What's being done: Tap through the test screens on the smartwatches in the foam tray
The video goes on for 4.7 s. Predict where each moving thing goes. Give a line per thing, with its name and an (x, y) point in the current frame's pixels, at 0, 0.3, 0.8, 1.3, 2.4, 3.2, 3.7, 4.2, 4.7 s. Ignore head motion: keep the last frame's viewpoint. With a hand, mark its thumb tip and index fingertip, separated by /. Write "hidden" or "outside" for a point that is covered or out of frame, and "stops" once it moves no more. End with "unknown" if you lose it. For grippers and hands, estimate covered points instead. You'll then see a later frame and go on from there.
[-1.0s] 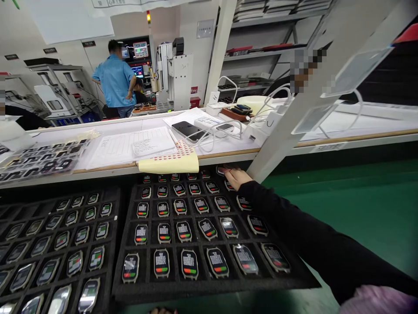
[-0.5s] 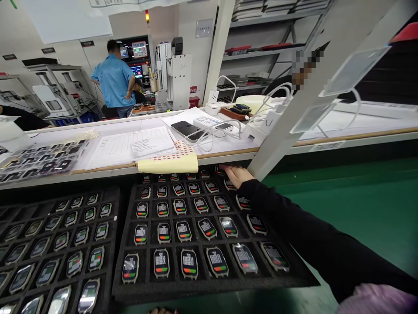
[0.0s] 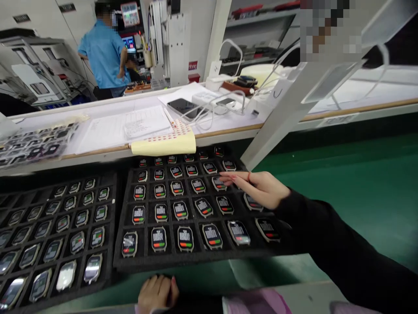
right hand: (231, 179)/(218, 178) (255, 299)/(229, 294) outside outside (343, 260)/(307, 236) (287, 258)/(258, 241) (248, 258)/(222, 243) (208, 264)/(186, 251) (176, 264)/(154, 250)

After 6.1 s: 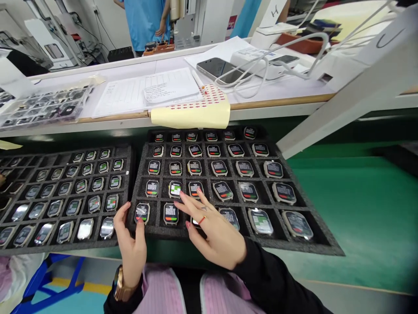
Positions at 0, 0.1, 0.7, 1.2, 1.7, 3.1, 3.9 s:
left hand: (139, 217)/(128, 203) (140, 215)/(129, 203) (140, 214)/(134, 202) (158, 209)/(153, 190) (153, 208)/(148, 193) (234, 244)/(246, 245) (228, 241)/(241, 242)
right hand: (191, 221)/(179, 192) (193, 224)/(179, 199) (185, 240)/(167, 217) (219, 214)/(209, 194) (214, 207)/(197, 190) (248, 204)/(229, 190) (309, 209)/(286, 189)

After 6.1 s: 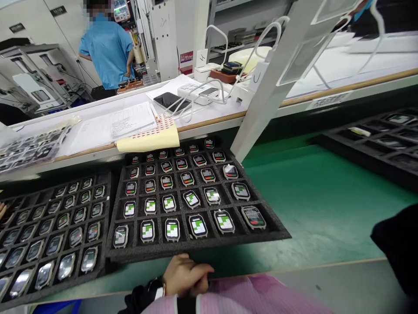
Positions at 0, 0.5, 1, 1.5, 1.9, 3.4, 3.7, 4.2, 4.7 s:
left hand: (201, 270)/(214, 270) (203, 272)/(217, 275) (224, 281)/(236, 284) (226, 272)/(235, 277) (224, 271)/(236, 276) (217, 275)/(229, 277) (216, 282)/(230, 276) stops

